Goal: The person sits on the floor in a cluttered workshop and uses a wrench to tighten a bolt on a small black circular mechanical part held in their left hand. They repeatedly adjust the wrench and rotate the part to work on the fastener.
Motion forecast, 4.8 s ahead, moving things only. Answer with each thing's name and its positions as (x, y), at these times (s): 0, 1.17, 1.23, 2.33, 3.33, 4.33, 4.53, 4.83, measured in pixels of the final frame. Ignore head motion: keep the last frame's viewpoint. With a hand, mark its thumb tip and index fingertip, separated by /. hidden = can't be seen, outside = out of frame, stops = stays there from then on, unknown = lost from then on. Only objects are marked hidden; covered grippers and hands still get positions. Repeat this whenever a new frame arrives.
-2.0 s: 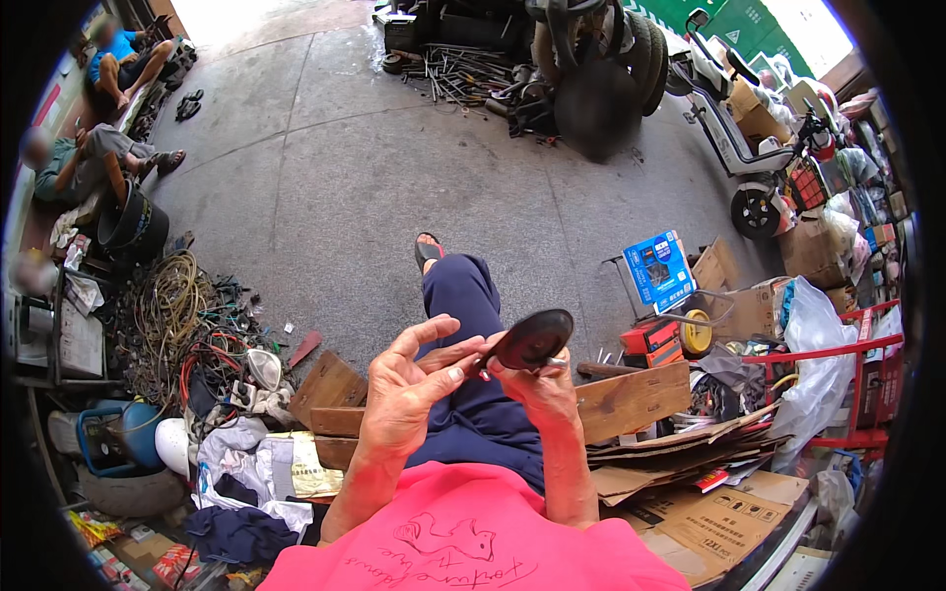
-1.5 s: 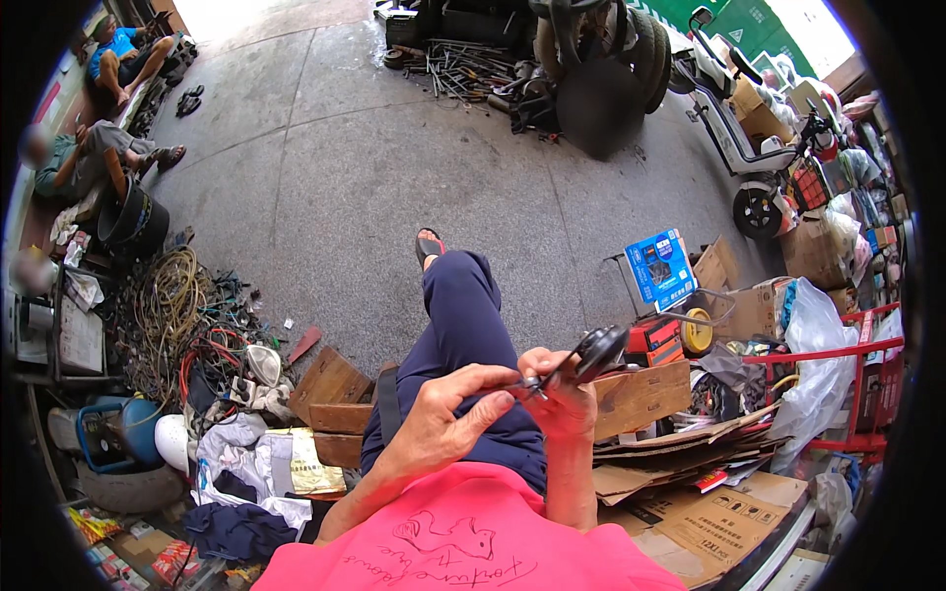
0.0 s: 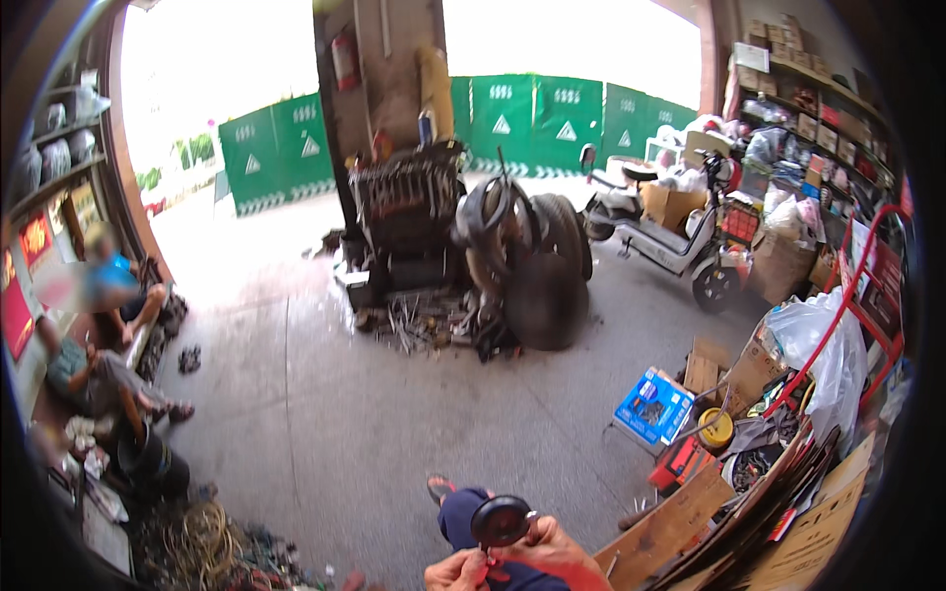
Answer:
black round horn with bracket: (501, 522) (466, 511) (459, 515) (490, 525) (473, 532) (455, 535) (452, 540) (460, 541)
silver socket-head wrench: hidden (503, 523) (508, 521) (499, 563) (487, 568) stops
left hand: (480, 554)/(494, 552) (483, 562)/(484, 546) (472, 555)/(471, 539) (479, 564)/(479, 548) (461, 554)/(465, 546) (415, 542)/(468, 541) (412, 541)/(467, 542) (420, 541)/(474, 540)
right hand: (498, 552)/(495, 548) (502, 545)/(506, 537) (510, 537)/(516, 527) (509, 562)/(501, 562) (496, 566)/(496, 565) (491, 567)/(502, 566) (493, 568)/(506, 569) (497, 571)/(514, 570)

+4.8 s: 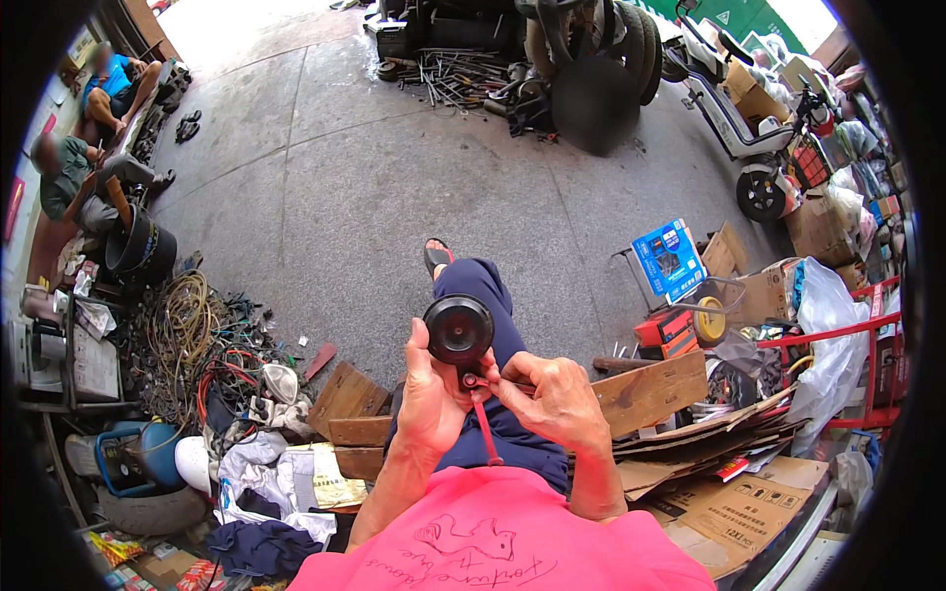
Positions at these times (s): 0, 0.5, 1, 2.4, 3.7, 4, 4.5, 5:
black round horn with bracket: (458, 329) (406, 301) (400, 311) (400, 318) (398, 321) (421, 328) (430, 332) (435, 333)
flat combination wrench: (485, 428) (473, 380) (477, 380) (484, 379) (475, 422) (469, 415) (473, 410) (474, 407)
silver socket-head wrench: (486, 383) (496, 389) (514, 387) (527, 399) (470, 393) (481, 380) stops
left hand: (407, 320)/(477, 332) (358, 308)/(433, 307) (444, 354)/(449, 315) (443, 347)/(447, 332) (439, 355)/(440, 338) (450, 359)/(450, 339) (458, 358)/(457, 338) (458, 357)/(458, 346)
right hand: (494, 384)/(512, 386) (487, 402)/(487, 393) (493, 399)/(491, 390) (504, 401)/(503, 390) (473, 408)/(469, 399) (488, 384)/(488, 376) (492, 374)/(497, 373) (486, 373)/(491, 373)

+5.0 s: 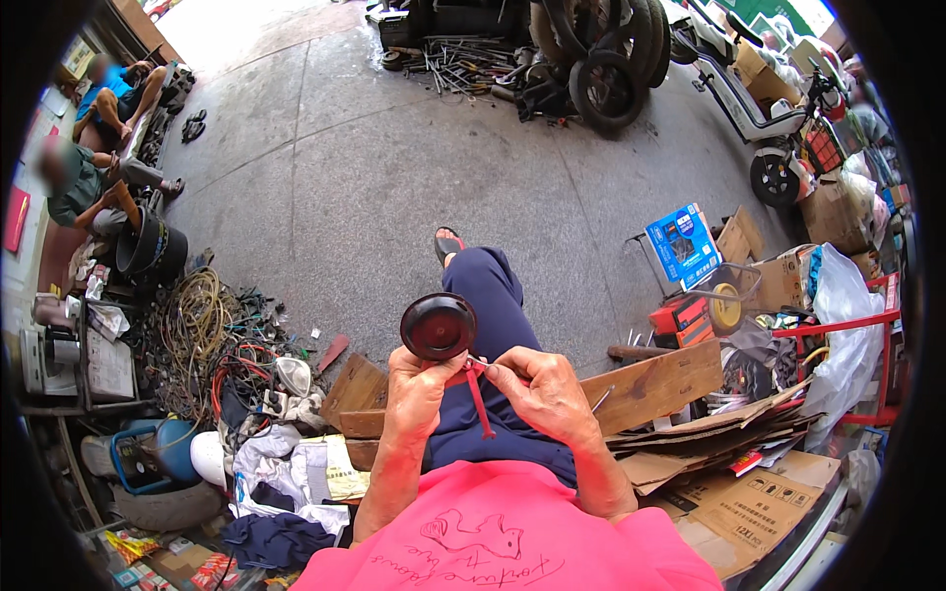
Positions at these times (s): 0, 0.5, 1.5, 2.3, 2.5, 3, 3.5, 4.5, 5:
black round horn with bracket: (439, 327) (429, 321) (409, 309) (404, 358) (463, 332) (468, 312) (487, 322) (525, 324) (497, 315)
flat combination wrench: (479, 402) (476, 379) (470, 378) (483, 432) (487, 448) (502, 436) (493, 406) (463, 441) (467, 458)
silver socket-head wrench: (486, 368) (485, 369) (497, 381) (483, 414) (491, 388) (513, 367) (518, 363) (561, 331) (530, 313)
left hand: (463, 351)/(463, 340) (454, 347)/(456, 335) (438, 339)/(442, 326) (453, 396)/(455, 383) (476, 383)/(475, 369) (473, 377)/(495, 355) (480, 372)/(498, 354) (472, 372)/(502, 366) (469, 356)/(506, 357)
right hand: (491, 368)/(497, 367) (483, 370)/(492, 369) (486, 386)/(489, 372) (474, 418)/(473, 399) (479, 402)/(472, 403) (487, 386)/(477, 380) (491, 371)/(498, 394) (535, 346)/(527, 322) (510, 331)/(503, 319)

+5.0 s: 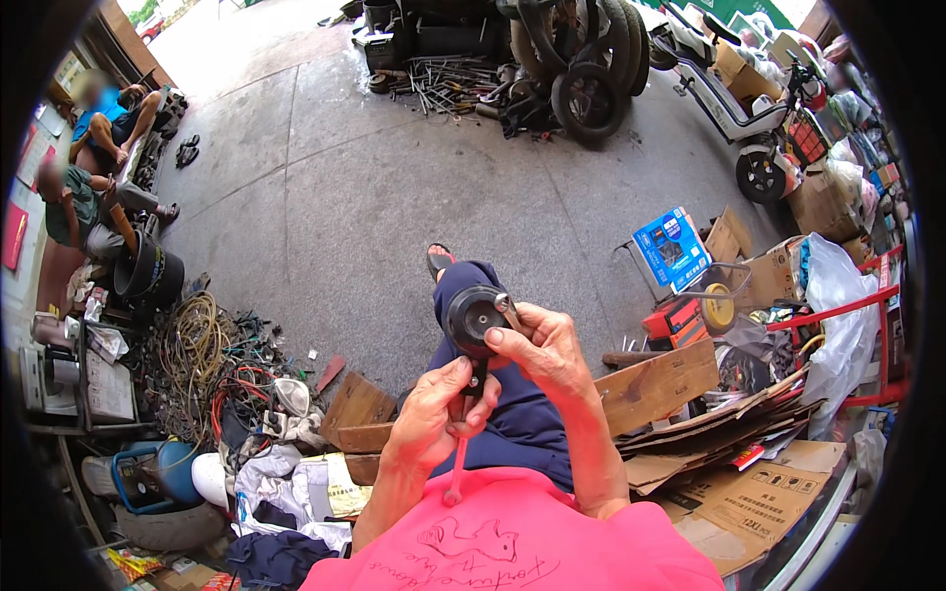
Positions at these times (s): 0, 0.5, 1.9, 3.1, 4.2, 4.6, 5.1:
black round horn with bracket: (480, 321) (449, 299) (464, 327) (433, 336) (396, 332) (361, 338) (373, 340)
flat combination wrench: (460, 460) (454, 427) (471, 445) (468, 430) (478, 410) (503, 374) (485, 400)
silver socket-head wrench: (511, 316) (478, 369) (480, 378) (467, 386) (512, 345) (552, 382) (452, 410)
left hand: (456, 361)/(492, 361) (432, 338)/(466, 324) (430, 331)/(482, 358) (407, 332)/(449, 338) (367, 317)/(414, 347) (341, 324)/(383, 368) (343, 327)/(400, 372)
right hand: (493, 334)/(487, 324) (492, 370)/(497, 373) (487, 368)/(505, 372) (472, 384)/(498, 385) (523, 360)/(511, 368) (519, 375)/(509, 393) (465, 403)/(470, 433)

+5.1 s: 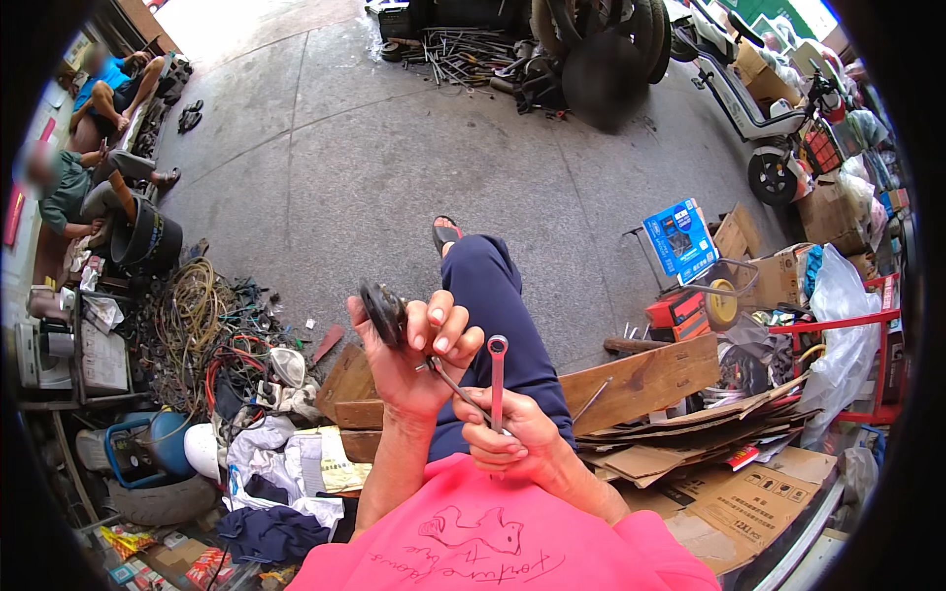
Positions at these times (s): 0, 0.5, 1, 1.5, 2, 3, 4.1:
black round horn with bracket: (383, 315) (414, 303) (401, 301) (400, 302) (381, 313) (395, 314) (429, 335)
flat combination wrench: (498, 384) (520, 373) (510, 351) (491, 357) (482, 362) (482, 373) hidden
silver socket-head wrench: (463, 393) (487, 377) (551, 354) (509, 384) (504, 404) (498, 425) (493, 384)
left hand: (349, 299)/(411, 352) (393, 298)/(458, 310) (378, 291)/(432, 311) (390, 308)/(447, 303) (364, 317)/(413, 314) (383, 317)/(435, 314) (450, 378)/(463, 348)
right hand: (476, 386)/(481, 419) (505, 357)/(486, 400) (528, 356)/(517, 364) (506, 373)/(516, 356) (502, 381)/(510, 363) (499, 400)/(502, 382) (472, 384)/(467, 386)

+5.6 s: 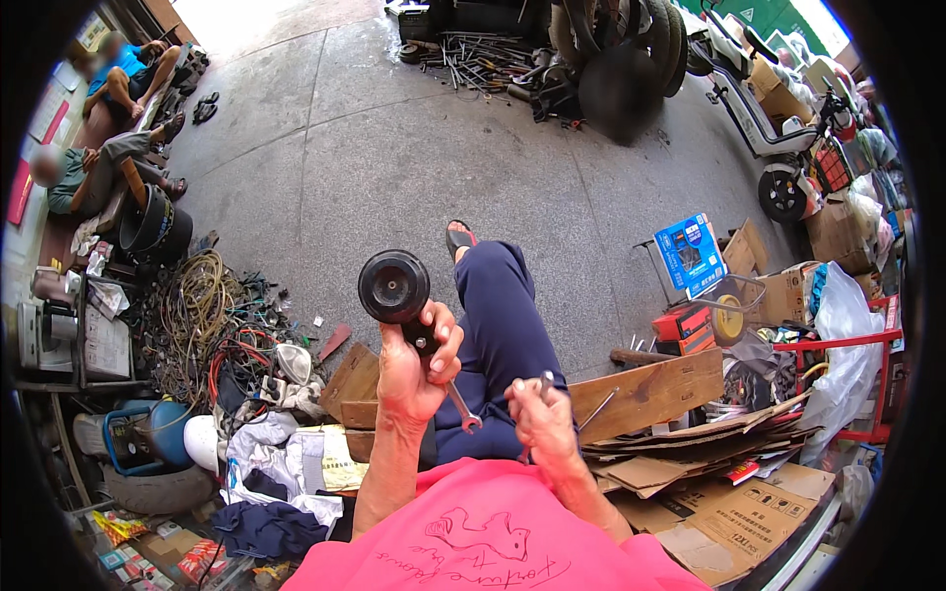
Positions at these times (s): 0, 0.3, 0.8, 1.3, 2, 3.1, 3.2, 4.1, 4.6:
black round horn with bracket: (395, 287) (408, 292) (436, 310) (443, 317) (455, 317) (455, 328) (454, 327) (442, 332) (460, 336)
flat combination wrench: (460, 403) (457, 400) (460, 402) (474, 411) (474, 405) (475, 406) (478, 405) (481, 404) hidden
silver socket-head wrench: (544, 389) (547, 350) (473, 366) (474, 373) (476, 378) (488, 385) (487, 386) stops
left hand: (389, 296)/(426, 320) (385, 305)/(434, 332) (384, 316)/(459, 347) (389, 311)/(465, 346) (421, 314)/(480, 330) (428, 306)/(487, 327) (423, 305)/(484, 327) (403, 312)/(467, 326) (405, 310)/(468, 342)
right hand: (519, 383)/(510, 397) (546, 373)/(520, 387) (492, 370)/(517, 391) (493, 377)/(520, 395) (497, 389)/(515, 395) (507, 389)/(534, 402) (504, 391)/(529, 403) (509, 396)/(520, 392) (508, 393)/(523, 390)

